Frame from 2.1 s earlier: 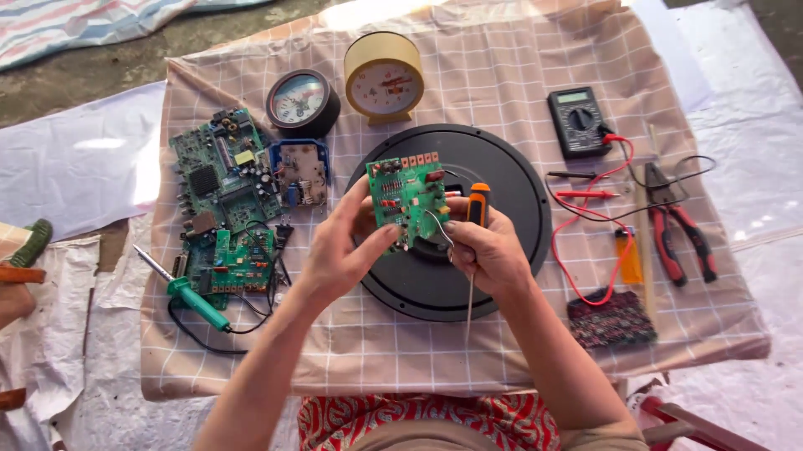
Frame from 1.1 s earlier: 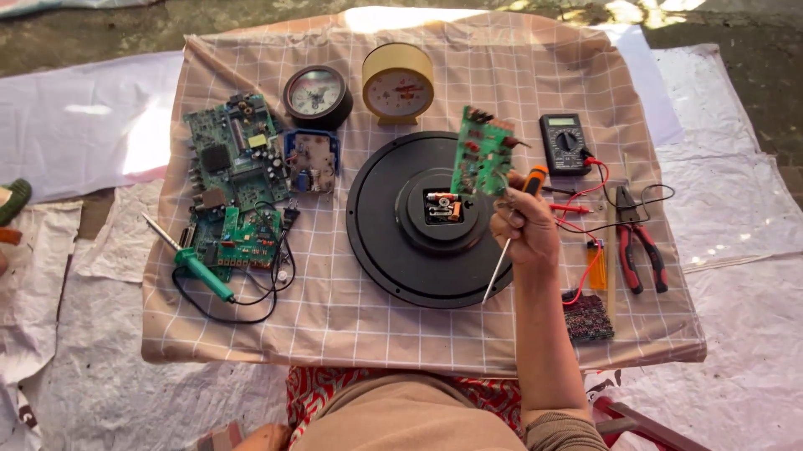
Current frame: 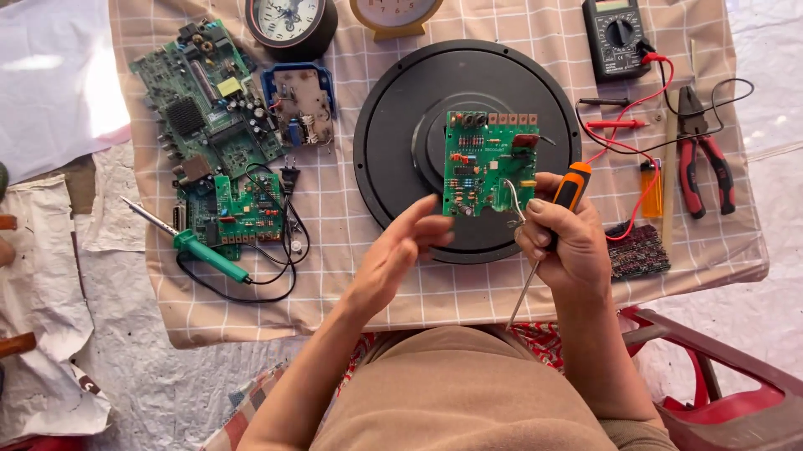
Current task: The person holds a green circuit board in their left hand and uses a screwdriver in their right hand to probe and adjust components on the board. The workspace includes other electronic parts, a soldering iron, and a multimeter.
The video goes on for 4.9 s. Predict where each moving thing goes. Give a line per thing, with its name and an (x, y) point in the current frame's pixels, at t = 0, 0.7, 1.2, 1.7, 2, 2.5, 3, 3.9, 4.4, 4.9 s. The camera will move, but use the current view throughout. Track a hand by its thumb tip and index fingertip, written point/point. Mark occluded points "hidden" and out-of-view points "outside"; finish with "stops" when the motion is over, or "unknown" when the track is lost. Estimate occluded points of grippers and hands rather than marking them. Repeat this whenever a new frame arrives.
small green circuit board: (491, 163) (401, 152) (398, 149) (400, 152) (402, 150) (405, 155) stops
orange and black screwdriver: (550, 238) (543, 232) (498, 210) (478, 203) (478, 205) (478, 209) (480, 211) (474, 212) (462, 212) (465, 211)
left hand: (407, 243)/(432, 198) (386, 177)/(416, 160) (388, 181)/(409, 158) (362, 165)/(411, 151) (364, 163)/(400, 149) (365, 165)/(405, 151) stops
right hand: (533, 207)/(533, 181) (617, 188)/(551, 180) (535, 240)/(542, 211) (506, 232)/(516, 209) (501, 235)/(514, 210) (502, 241)/(518, 218) (501, 243)/(518, 219) (496, 242)/(513, 219) (484, 242)/(502, 219) (489, 238)/(505, 216)

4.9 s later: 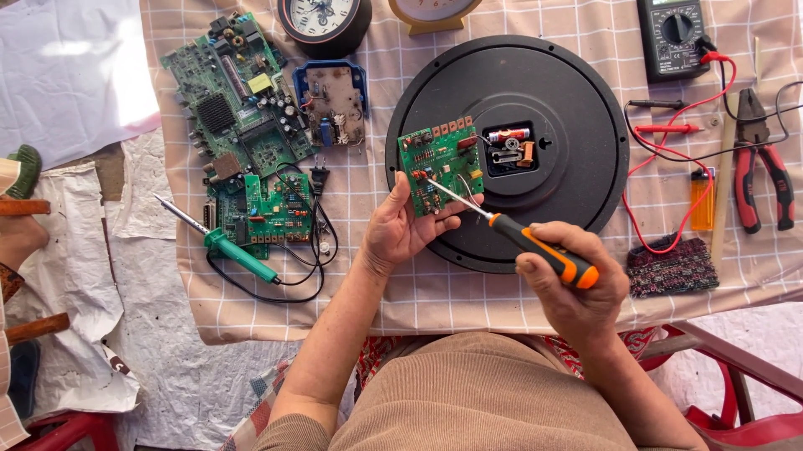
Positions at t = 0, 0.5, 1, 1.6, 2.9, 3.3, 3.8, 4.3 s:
orange and black screwdriver: (506, 227) (508, 233) (521, 227) (512, 241) (509, 242) (507, 242) (515, 240) (521, 241)

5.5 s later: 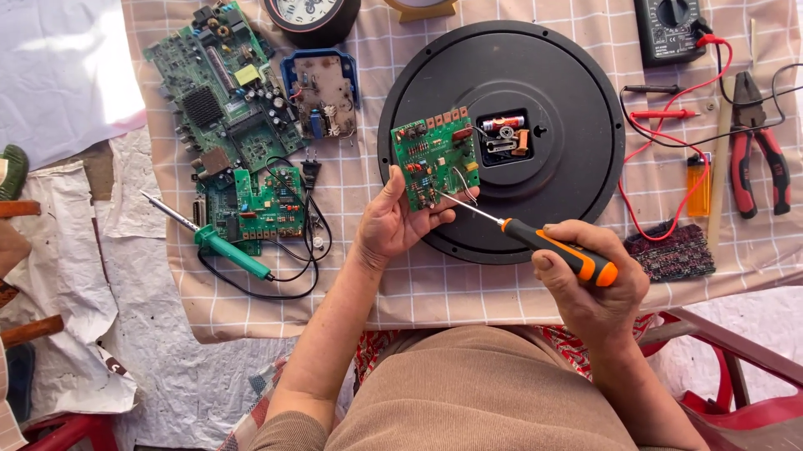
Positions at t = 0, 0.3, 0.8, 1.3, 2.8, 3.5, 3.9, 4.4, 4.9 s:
right hand: (544, 255)/(560, 234) (543, 256)/(559, 236) (541, 258)/(557, 238) (544, 260)/(559, 240) (541, 264)/(556, 244) (529, 265)/(545, 242) (536, 271)/(552, 249) (526, 267)/(542, 244) (528, 265)/(544, 244)

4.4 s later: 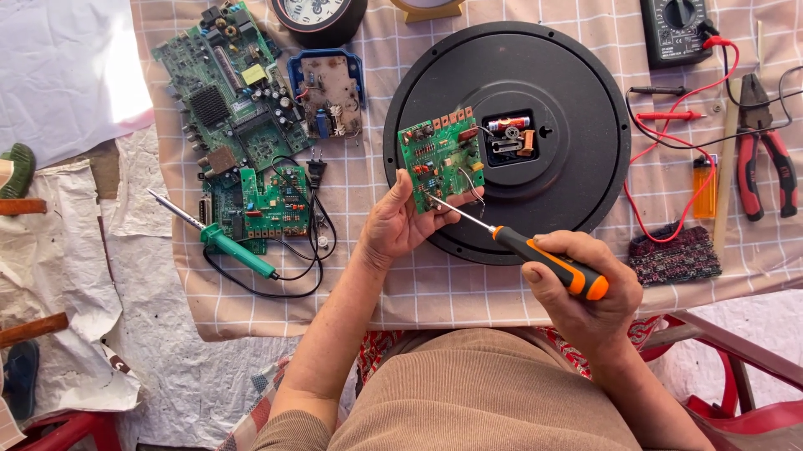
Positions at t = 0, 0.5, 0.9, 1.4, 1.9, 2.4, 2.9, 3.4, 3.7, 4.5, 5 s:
orange and black screwdriver: (509, 238) (510, 240) (512, 238) (512, 235) (512, 242) (529, 235) (521, 215) (524, 225) stops
right hand: (530, 267)/(546, 245) (532, 266)/(548, 245) (533, 267)/(549, 246) (529, 268)/(546, 245) (533, 273)/(548, 249) (554, 269)/(573, 246) (540, 257)/(565, 230) (544, 263)/(566, 237) (543, 259)/(563, 235) (532, 263)/(551, 242) (534, 260)/(550, 236)

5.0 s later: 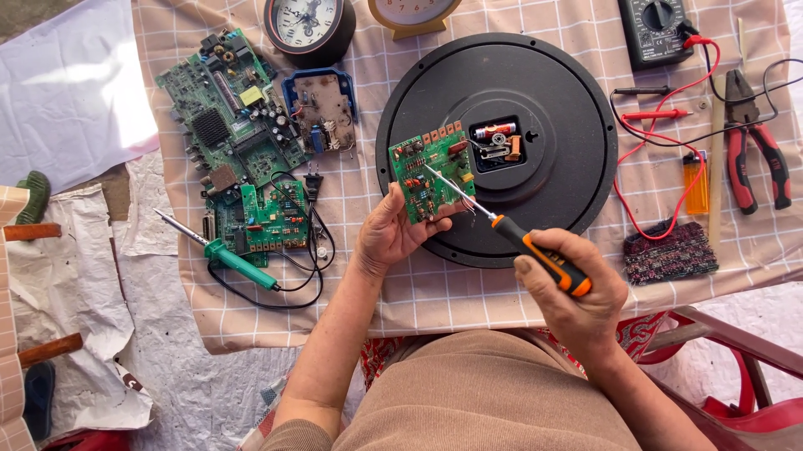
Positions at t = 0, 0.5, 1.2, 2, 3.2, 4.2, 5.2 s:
small green circuit board: (432, 170) (432, 170) (433, 171) (432, 170) (433, 170) (418, 186) (412, 181)
orange and black screwdriver: (504, 227) (503, 230) (502, 229) (500, 233) (501, 228) (487, 237) (471, 245)
left hand: (399, 183)/(434, 167) (398, 178)/(436, 167) (397, 179)/(436, 171) (397, 183)/(434, 167) (399, 180)/(437, 172) (366, 196)/(425, 167) (345, 211)/(445, 143)
right hand: (520, 262)/(535, 238) (516, 264)/(528, 242) (516, 262)/(530, 242) (513, 267)/(524, 244) (516, 259)/(523, 241) (508, 275)/(519, 248) (494, 284)/(504, 255)

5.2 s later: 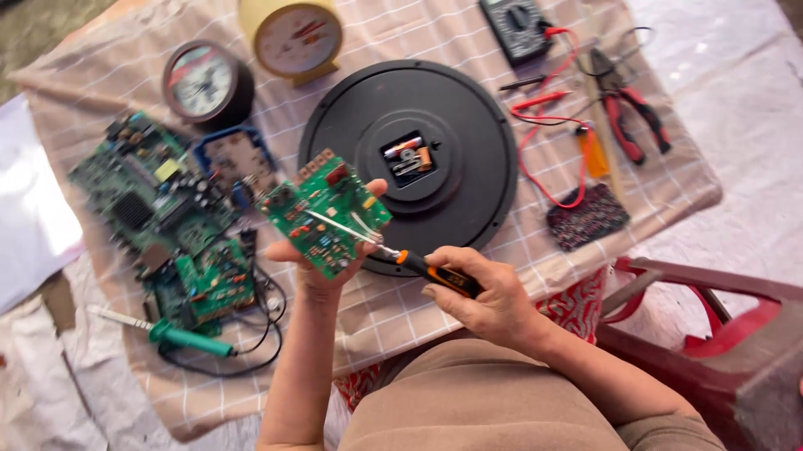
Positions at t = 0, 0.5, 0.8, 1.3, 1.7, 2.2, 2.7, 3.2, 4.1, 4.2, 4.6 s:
small green circuit board: (326, 213) (351, 196) (312, 179) (315, 183) (323, 179) (332, 185) (332, 187) (329, 183) (338, 183) stops
orange and black screwdriver: (400, 257) (447, 264) (500, 258) (521, 206) (484, 203) (425, 199) (400, 205) (395, 197) (411, 195) (408, 196) (406, 201)
left hand: (268, 257)/(349, 171) (287, 216)/(386, 155) (255, 195)/(343, 153) (257, 197)/(345, 154) (259, 195)/(349, 148) (276, 196)/(351, 147) (277, 198)/(348, 147) (273, 195)/(348, 145) (285, 197)/(357, 148) stops
right hand: (431, 287)/(431, 258) (478, 302)/(483, 272) (561, 295)/(563, 252) (609, 255)/(575, 209) unknown

